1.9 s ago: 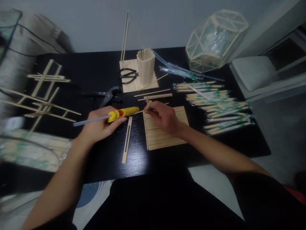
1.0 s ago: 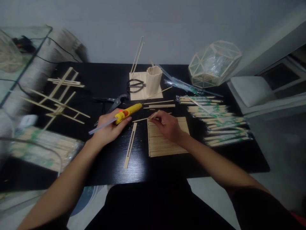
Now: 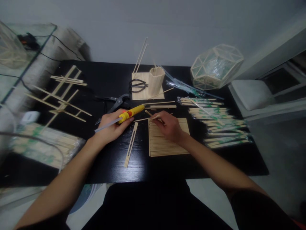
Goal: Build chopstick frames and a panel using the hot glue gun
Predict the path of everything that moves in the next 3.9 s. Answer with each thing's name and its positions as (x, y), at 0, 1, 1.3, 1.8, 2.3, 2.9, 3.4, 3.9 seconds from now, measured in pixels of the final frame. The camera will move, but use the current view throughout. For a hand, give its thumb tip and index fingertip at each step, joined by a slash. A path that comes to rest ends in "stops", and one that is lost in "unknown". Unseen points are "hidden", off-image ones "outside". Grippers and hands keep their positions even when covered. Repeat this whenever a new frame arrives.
yellow hot glue gun: (131, 112) (126, 105) (135, 86) (151, 79) (153, 84) (153, 80) stops
single wooden chopstick: (150, 115) (149, 117) (153, 119) hidden hidden (165, 106) (170, 103) (168, 106)
left hand: (132, 119)/(130, 116) (130, 114)/(127, 109) (148, 113)/(135, 102) (159, 110)/(148, 93) (158, 114)/(148, 100) (157, 112)/(150, 94) (157, 113)/(150, 90) (157, 109)/(150, 89)
right hand: (152, 120)/(151, 121) (152, 121)/(151, 121) (152, 121)/(151, 121) (152, 120)/(151, 121) (152, 121)/(151, 121) (157, 115)/(158, 115) (161, 111)/(161, 110) (159, 114)/(158, 114)

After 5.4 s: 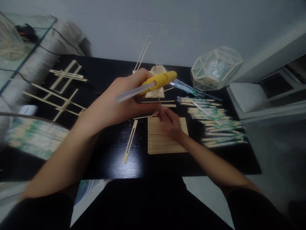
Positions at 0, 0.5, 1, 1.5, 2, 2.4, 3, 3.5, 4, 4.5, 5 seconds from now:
yellow hot glue gun: (158, 81) (158, 81) (158, 82) (158, 81) (156, 80) (157, 81) (157, 82) (157, 82) (158, 82) (158, 83) (160, 89)
single wooden chopstick: (160, 105) (160, 102) (160, 101) (162, 100) (167, 120) (158, 131) (157, 135) (156, 136) stops
left hand: (157, 107)/(154, 88) (158, 108)/(151, 92) (160, 110)/(151, 92) (159, 109)/(152, 91) (156, 108)/(149, 87) (156, 108)/(150, 88) (156, 110)/(151, 89) (156, 109)/(151, 89) (156, 109)/(150, 89) (158, 110)/(148, 92) (159, 114)/(153, 94)
right hand: (161, 111)/(155, 114) (161, 110)/(157, 115) (162, 110)/(157, 113) (163, 110)/(158, 111) (162, 126)/(158, 127) (154, 140)/(151, 139) (153, 141)/(151, 142) (152, 142)/(151, 144) (152, 143)/(151, 145) (152, 142)/(151, 143) (152, 143)/(150, 143)

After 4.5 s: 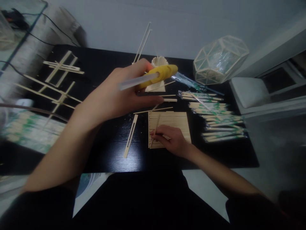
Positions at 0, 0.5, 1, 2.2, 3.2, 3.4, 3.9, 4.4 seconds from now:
yellow hot glue gun: (159, 74) (161, 80) (164, 88) (165, 98) (165, 101) (165, 102) (167, 104) (167, 104)
left hand: (159, 103)/(149, 84) (161, 108)/(154, 86) (160, 114)/(156, 92) (162, 118)/(161, 99) (163, 118)/(160, 99) (162, 118)/(160, 97) (162, 115)/(163, 102) (163, 113)/(163, 103)
right hand: (153, 137)/(151, 138) (152, 138)/(150, 138) (153, 139)/(151, 138) (153, 140)/(152, 140) (158, 123)/(163, 126) (155, 141)/(152, 137) (152, 147)/(151, 146) (152, 148)/(151, 146)

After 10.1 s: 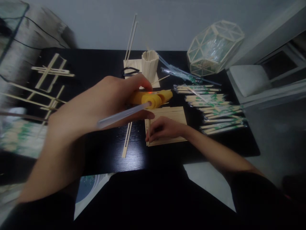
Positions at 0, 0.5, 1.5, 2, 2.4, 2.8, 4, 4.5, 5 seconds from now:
yellow hot glue gun: (153, 98) (153, 99) (152, 99) (149, 94) (119, 75) (113, 133) (128, 146) (124, 148) (121, 146)
single wooden chopstick: (149, 130) (149, 131) (148, 131) (148, 129) (169, 120) (164, 118) (157, 124) (168, 130) (159, 133)
left hand: (152, 115)/(150, 95) (151, 115)/(150, 96) (151, 114)/(148, 96) (149, 105)/(144, 90) (125, 91)/(116, 84) (116, 137)/(111, 135) (128, 150)/(119, 154) (126, 151)/(124, 154) (125, 150)/(123, 148)
right hand: (149, 143)/(148, 141) (149, 143)/(147, 141) (149, 144)/(148, 141) (149, 144)/(149, 142) (162, 142)/(158, 137) (159, 137)/(155, 133) (155, 140)/(154, 137) (156, 141)/(154, 140) (153, 142)/(150, 143)

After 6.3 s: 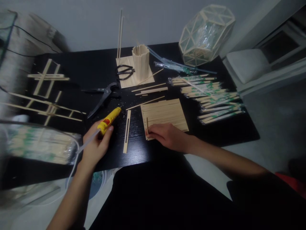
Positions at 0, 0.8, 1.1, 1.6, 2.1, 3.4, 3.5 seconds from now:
left hand: (111, 128)/(109, 123) (112, 129)/(109, 122) (111, 129)/(111, 120) (108, 130)/(111, 119) (106, 129)/(110, 118) (145, 124)/(146, 125) (145, 124)/(146, 125)

